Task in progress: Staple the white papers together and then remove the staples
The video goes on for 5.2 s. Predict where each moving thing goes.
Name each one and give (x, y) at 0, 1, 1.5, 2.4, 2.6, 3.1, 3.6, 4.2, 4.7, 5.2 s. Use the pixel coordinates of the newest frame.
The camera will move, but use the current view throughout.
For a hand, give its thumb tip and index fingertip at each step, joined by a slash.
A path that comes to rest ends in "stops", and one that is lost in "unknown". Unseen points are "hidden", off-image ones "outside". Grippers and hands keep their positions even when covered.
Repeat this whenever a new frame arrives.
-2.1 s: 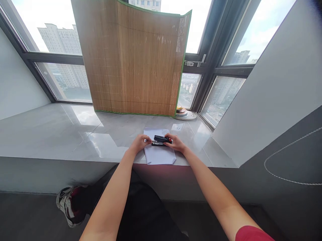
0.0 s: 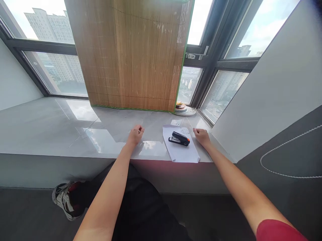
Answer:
black stapler: (180, 139) (154, 137) (133, 137) (133, 137) (130, 138) (146, 138) (159, 138) stops
stack of white papers: (181, 145) (154, 143) (134, 144) (134, 144) (133, 144) (147, 145) (160, 146) stops
left hand: (143, 129)/(142, 132) (129, 123)/(128, 131) (109, 133)/(113, 133) (110, 133)/(113, 133) (111, 132)/(113, 134) (111, 132)/(113, 134) (145, 132)/(144, 136) (151, 143)/(148, 139) (152, 145)/(149, 138) (148, 142)/(150, 132)
right hand: (191, 128)/(193, 136) (148, 128)/(151, 122) (133, 122)/(135, 118) (137, 130)/(134, 131) (133, 133)/(129, 133) (150, 139)/(145, 136) (162, 138)/(157, 137) (162, 141)/(163, 137) (162, 141)/(163, 137) (167, 134)/(163, 134)

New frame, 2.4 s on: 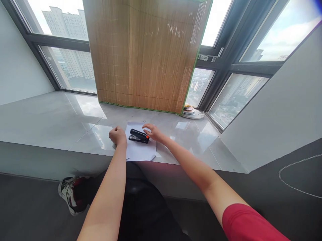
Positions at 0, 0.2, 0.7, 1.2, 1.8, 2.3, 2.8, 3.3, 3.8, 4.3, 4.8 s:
black stapler: (139, 136) (137, 137) (153, 138) (166, 140) (168, 139) (168, 138) (167, 138) (167, 138) (167, 138) (168, 136) (158, 137)
stack of white papers: (141, 143) (140, 143) (153, 145) (167, 147) stops
left hand: (118, 130)/(121, 131) (118, 130)/(120, 131) (119, 130)/(121, 131) (153, 132)/(151, 136) (158, 144)/(155, 140) (159, 145)/(155, 138) (154, 143)/(157, 132) (153, 141)/(158, 130) (151, 133)/(154, 126) (146, 128)/(148, 127) (145, 128)/(148, 129)
right hand: (144, 130)/(141, 130) (140, 132)/(136, 132) (157, 140)/(151, 136) (169, 139)/(164, 138) (170, 143)/(171, 139) (170, 142)/(170, 138) (175, 136)/(171, 136) (174, 137)/(171, 137) (176, 134)/(172, 135) (167, 139)/(167, 134) (162, 144)/(155, 142)

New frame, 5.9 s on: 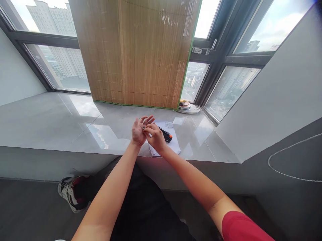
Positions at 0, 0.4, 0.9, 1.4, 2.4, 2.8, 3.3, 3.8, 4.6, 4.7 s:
small strip of staples: (144, 127) (164, 120) (184, 121) stops
left hand: (138, 116)/(146, 118) (133, 116)/(138, 119) (132, 122)/(133, 125) (145, 121)/(143, 121) (149, 122)/(148, 123) (152, 128)/(152, 126) (155, 134)/(155, 133) (154, 134)/(155, 133) (151, 135)/(152, 134) (150, 135)/(151, 133)
right hand: (145, 131)/(142, 134) (165, 120)/(163, 120) (184, 121)/(185, 122) (184, 126)/(184, 127) (165, 133)/(163, 128) (164, 136)/(161, 132) stops

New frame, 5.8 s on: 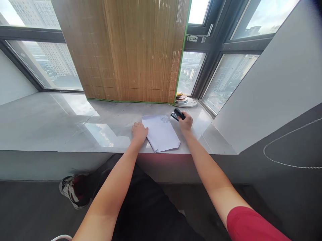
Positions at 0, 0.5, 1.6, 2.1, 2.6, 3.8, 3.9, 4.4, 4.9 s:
black stapler: (178, 115) (175, 118) (171, 122) (169, 124) (167, 124) (163, 124) stops
stack of white papers: (160, 133) (161, 134) hidden (148, 135) (152, 140) (158, 145) stops
right hand: (177, 116)/(179, 113) (174, 119)/(175, 116) (172, 123)/(170, 119) (170, 125)/(167, 121) (166, 125)/(164, 121) (165, 122)/(160, 120) stops

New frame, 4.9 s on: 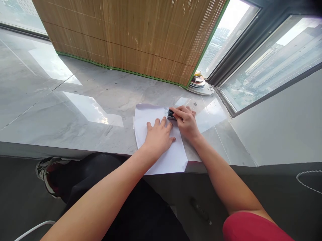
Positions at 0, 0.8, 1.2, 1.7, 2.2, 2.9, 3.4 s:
black stapler: (173, 114) (174, 113) (184, 108) (153, 110) (154, 115) (163, 110) (192, 115)
stack of white papers: (160, 140) (159, 138) (157, 134) (156, 135) (157, 135) (166, 130) (193, 130)
left hand: (174, 137)/(172, 126) (173, 137)/(169, 124) (172, 134)/(167, 123) (131, 99)/(135, 110) (128, 101)/(131, 111) (135, 105)/(137, 115) (137, 106)/(138, 117)
right hand: (175, 113)/(167, 109) (173, 117)/(169, 107) (185, 113)/(186, 105) (152, 117)/(154, 111) (191, 115)/(188, 121) (165, 118)/(162, 111) (213, 113)/(209, 121)

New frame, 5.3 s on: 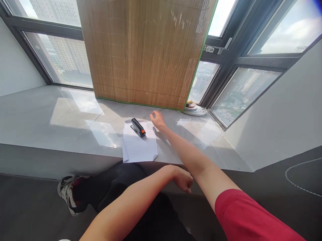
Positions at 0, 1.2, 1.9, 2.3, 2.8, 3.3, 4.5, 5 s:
black stapler: (138, 128) (138, 126) (169, 126) (173, 131) stops
stack of white papers: (140, 141) (143, 143) (174, 142) stops
left hand: (189, 193)/(182, 189) (184, 193)/(182, 189) (160, 124)/(161, 133) (161, 136)/(162, 138) (159, 136)/(162, 135) (153, 127)/(155, 125) (159, 128)/(162, 126) (152, 123)/(155, 122)
right hand: (153, 115)/(152, 114) (139, 132)/(137, 123) (169, 130)/(170, 127) (175, 134)/(173, 127) (186, 131)/(183, 129) (185, 131)/(183, 129) (180, 133)/(173, 133) (175, 135)/(177, 131)

